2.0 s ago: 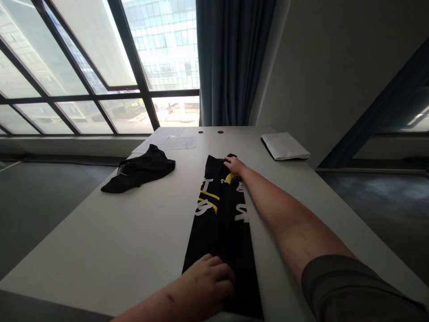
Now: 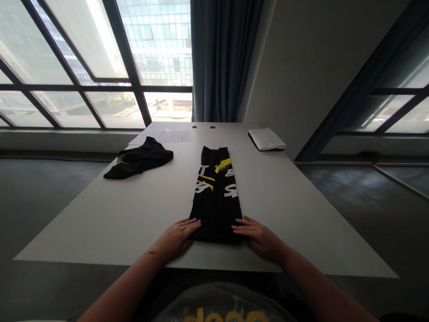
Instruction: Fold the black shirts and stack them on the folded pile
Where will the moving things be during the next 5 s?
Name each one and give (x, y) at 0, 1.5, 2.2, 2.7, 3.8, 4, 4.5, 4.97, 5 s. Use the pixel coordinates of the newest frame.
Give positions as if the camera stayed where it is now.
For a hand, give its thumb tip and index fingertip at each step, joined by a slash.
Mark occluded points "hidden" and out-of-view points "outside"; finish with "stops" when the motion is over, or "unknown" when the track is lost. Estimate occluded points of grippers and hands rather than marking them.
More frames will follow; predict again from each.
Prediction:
black shirt with white and yellow print: (217, 191) (219, 193) (220, 195) (219, 200) stops
left hand: (187, 240)/(203, 228) (199, 225)/(200, 208) (200, 200)/(205, 193) (210, 163)/(211, 159) (203, 157)/(204, 157) (203, 156)/(204, 154) (214, 164)/(213, 158) (206, 158)/(206, 152) (206, 158)/(206, 152)
right hand: (248, 240)/(232, 234) (237, 220)/(235, 208) (240, 211)/(237, 199) (229, 169)/(228, 166) (226, 166)/(227, 161) (226, 166)/(227, 160) (223, 167)/(223, 161) (229, 161)/(226, 159) (229, 161)/(227, 158)

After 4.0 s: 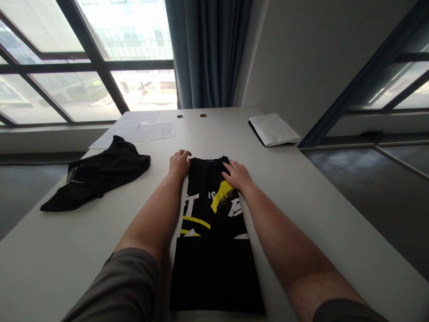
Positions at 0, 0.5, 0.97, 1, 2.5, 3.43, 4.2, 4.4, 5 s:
black shirt with white and yellow print: (213, 225) (213, 224) (214, 225) (214, 225) (214, 229) (214, 234) (219, 252) (221, 246) (222, 228)
left hand: (190, 159)/(192, 157) (207, 170)/(204, 161) (195, 162)/(195, 153) (195, 162)/(195, 153) (196, 189)/(192, 176) (174, 276)/(191, 271) (173, 282)/(187, 269) (182, 229)/(187, 223) (202, 207)/(199, 197)
right hand: (223, 172)/(224, 163) (219, 174)/(218, 164) (226, 165)/(223, 161) (226, 165)/(223, 160) (224, 191)/(227, 177) (256, 280)/(232, 280) (273, 287)/(261, 282) (261, 230)/(257, 234) (239, 206)/(238, 192)

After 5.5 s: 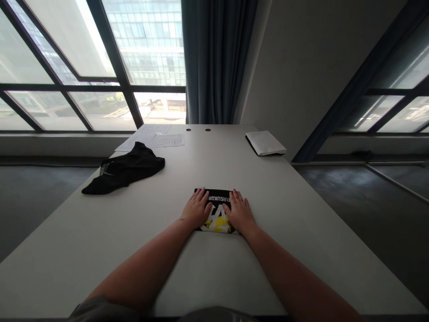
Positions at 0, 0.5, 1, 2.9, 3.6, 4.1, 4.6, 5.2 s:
black shirt with white and yellow print: (217, 211) (217, 224) (213, 224) (263, 141) stops
black Nike T-shirt: (127, 167) (127, 167) (127, 167) (127, 167) (127, 167) (127, 167) (126, 168) (159, 182)
left hand: (209, 204)/(208, 192) (204, 195)/(200, 202) (211, 201)/(210, 201) (208, 201)/(209, 202) (206, 200)/(208, 201) (176, 186)/(177, 182) (137, 179)/(132, 172) (192, 206)/(195, 205)
right hand: (224, 205)/(229, 193) (231, 201)/(226, 192) (232, 212)/(225, 192) (265, 148)/(271, 145) (247, 170)/(253, 165) (231, 181)/(235, 174) (232, 181)/(235, 175) (235, 181)/(234, 178)

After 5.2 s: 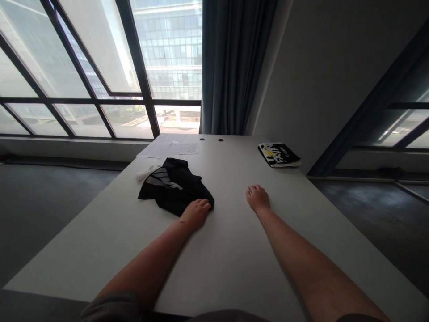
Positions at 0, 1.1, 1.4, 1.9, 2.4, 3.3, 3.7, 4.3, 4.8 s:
black Nike T-shirt: (177, 186) (201, 205) (207, 199) (213, 198) (218, 199) (218, 199) (218, 199) (212, 209) (218, 226)
crumpled white cloth: (147, 174) (164, 174) (164, 174) (161, 179) (162, 180) (152, 169) stops
left hand: (206, 211)/(210, 210) (162, 184)/(163, 182) (157, 182)/(153, 177) (181, 194)/(184, 192) (180, 190)/(180, 185) (158, 177)/(155, 175) (189, 198)/(192, 189) (174, 205)/(173, 211) (182, 244)/(184, 248)
right hand: (249, 190)/(248, 187) (241, 205)/(237, 207) (288, 207)/(284, 207) (227, 212)/(222, 202) (229, 219)/(224, 209) (236, 216)/(236, 215) (237, 213)/(237, 213) (236, 233)/(243, 235) (271, 230)/(280, 236)

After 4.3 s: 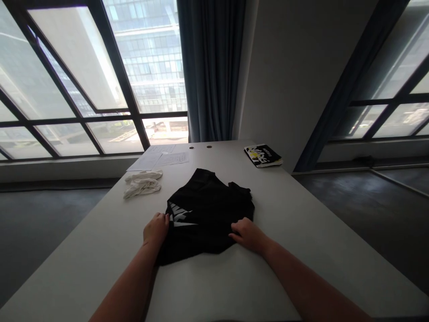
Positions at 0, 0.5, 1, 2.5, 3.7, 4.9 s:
black Nike T-shirt: (204, 215) (211, 231) (215, 228) (203, 229) (213, 240) (215, 242)
left hand: (167, 216)/(166, 222) (177, 253)/(179, 257) (163, 269)/(165, 275) (174, 251)/(175, 238) (189, 200)/(188, 193) (202, 197)/(203, 192)
right hand: (229, 235)/(236, 236) (260, 228)/(269, 232) (279, 238)/(287, 241) (254, 196)/(258, 191) (241, 195)/(244, 188) (221, 195)/(222, 191)

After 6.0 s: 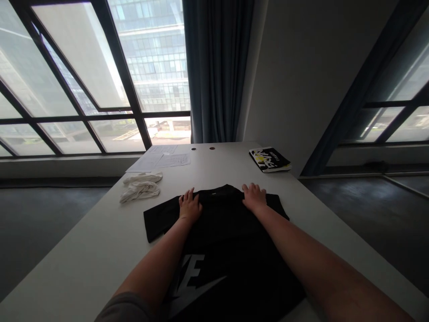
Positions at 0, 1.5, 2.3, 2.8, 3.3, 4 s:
black Nike T-shirt: (221, 250) (221, 238) (224, 226) (224, 219) (227, 216) (226, 225)
left hand: (199, 204)/(200, 194) (175, 205)/(173, 196) (182, 189)/(180, 182) (181, 183)/(177, 178) (172, 196)/(172, 189) (188, 246)/(197, 235)
right hand: (243, 197)/(242, 190) (265, 201)/(266, 193) (264, 187)/(265, 181) (264, 182)/(264, 178) (279, 190)/(275, 190) (260, 245)/(254, 237)

